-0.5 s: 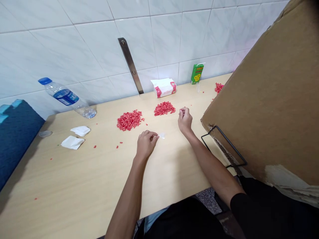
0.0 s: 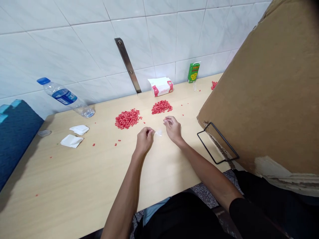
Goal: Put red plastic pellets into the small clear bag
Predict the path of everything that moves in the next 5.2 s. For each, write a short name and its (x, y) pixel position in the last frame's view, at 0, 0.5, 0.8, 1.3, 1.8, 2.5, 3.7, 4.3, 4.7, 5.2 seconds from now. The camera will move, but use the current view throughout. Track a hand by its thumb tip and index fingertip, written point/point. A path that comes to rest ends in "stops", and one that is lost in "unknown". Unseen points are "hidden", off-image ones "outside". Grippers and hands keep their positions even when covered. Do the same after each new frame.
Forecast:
small red plastic pellet: (165, 120) (159, 127) (159, 128) (157, 129) stops
right hand: (165, 120)/(165, 119) (159, 127)/(159, 126) (158, 127)/(159, 126) (159, 127)/(158, 128) (159, 129)/(157, 131) stops

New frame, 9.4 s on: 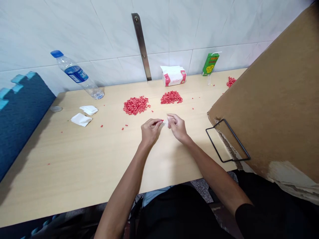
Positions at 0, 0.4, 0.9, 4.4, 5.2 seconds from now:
left hand: (161, 122)/(162, 122) (132, 126)/(132, 127) (134, 111)/(134, 111) unknown
right hand: (169, 117)/(167, 118) (178, 109)/(176, 114) (181, 99)/(179, 103) (184, 85)/(181, 93) (158, 77)/(156, 84)

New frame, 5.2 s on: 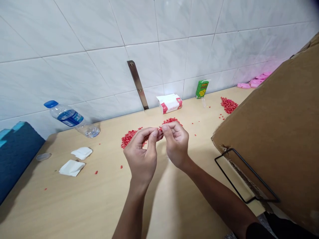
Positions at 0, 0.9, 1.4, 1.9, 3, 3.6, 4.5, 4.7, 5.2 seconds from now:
left hand: (157, 132)/(159, 131) (158, 134)/(160, 130) (156, 134)/(156, 132) (156, 134)/(156, 133) (163, 154)/(165, 150) (163, 155)/(166, 157) (164, 134)/(163, 138) (163, 134)/(163, 139) (160, 133)/(160, 137)
right hand: (163, 126)/(162, 131) (160, 125)/(159, 132) (158, 126)/(159, 134) (158, 127)/(158, 134) (180, 131)/(177, 129) (179, 125)/(178, 126) (172, 137)/(169, 135) (171, 134)/(166, 133) (166, 127)/(168, 134)

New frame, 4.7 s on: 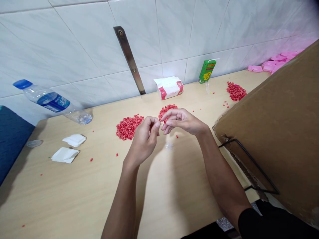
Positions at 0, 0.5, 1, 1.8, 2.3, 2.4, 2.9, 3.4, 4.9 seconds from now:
small red plastic pellet: (164, 122) (162, 119) (159, 120) (159, 121) (159, 119) (159, 119) (166, 120) (164, 122) hidden
left hand: (159, 123)/(159, 128) (155, 122)/(155, 127) (156, 121)/(155, 127) (157, 122)/(156, 126) (158, 120)/(158, 124) (157, 119)/(156, 122) (164, 126)/(163, 128) (163, 123)/(164, 122) (139, 127)/(138, 127)
right hand: (168, 124)/(162, 122) (162, 115)/(165, 123) (159, 116)/(164, 124) (159, 120)/(163, 125) (158, 118)/(162, 124) (159, 117)/(163, 123) (165, 114)/(168, 121) (163, 118)/(166, 126) (176, 122)/(176, 124)

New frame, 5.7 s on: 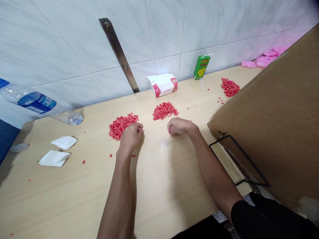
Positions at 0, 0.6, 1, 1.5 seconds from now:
left hand: (142, 131)/(143, 130) (155, 142)/(157, 141) (153, 142)/(155, 142) (159, 140)/(161, 139)
right hand: (174, 136)/(172, 134) (164, 126)/(164, 123) (164, 124)/(165, 121) (166, 123)/(164, 120)

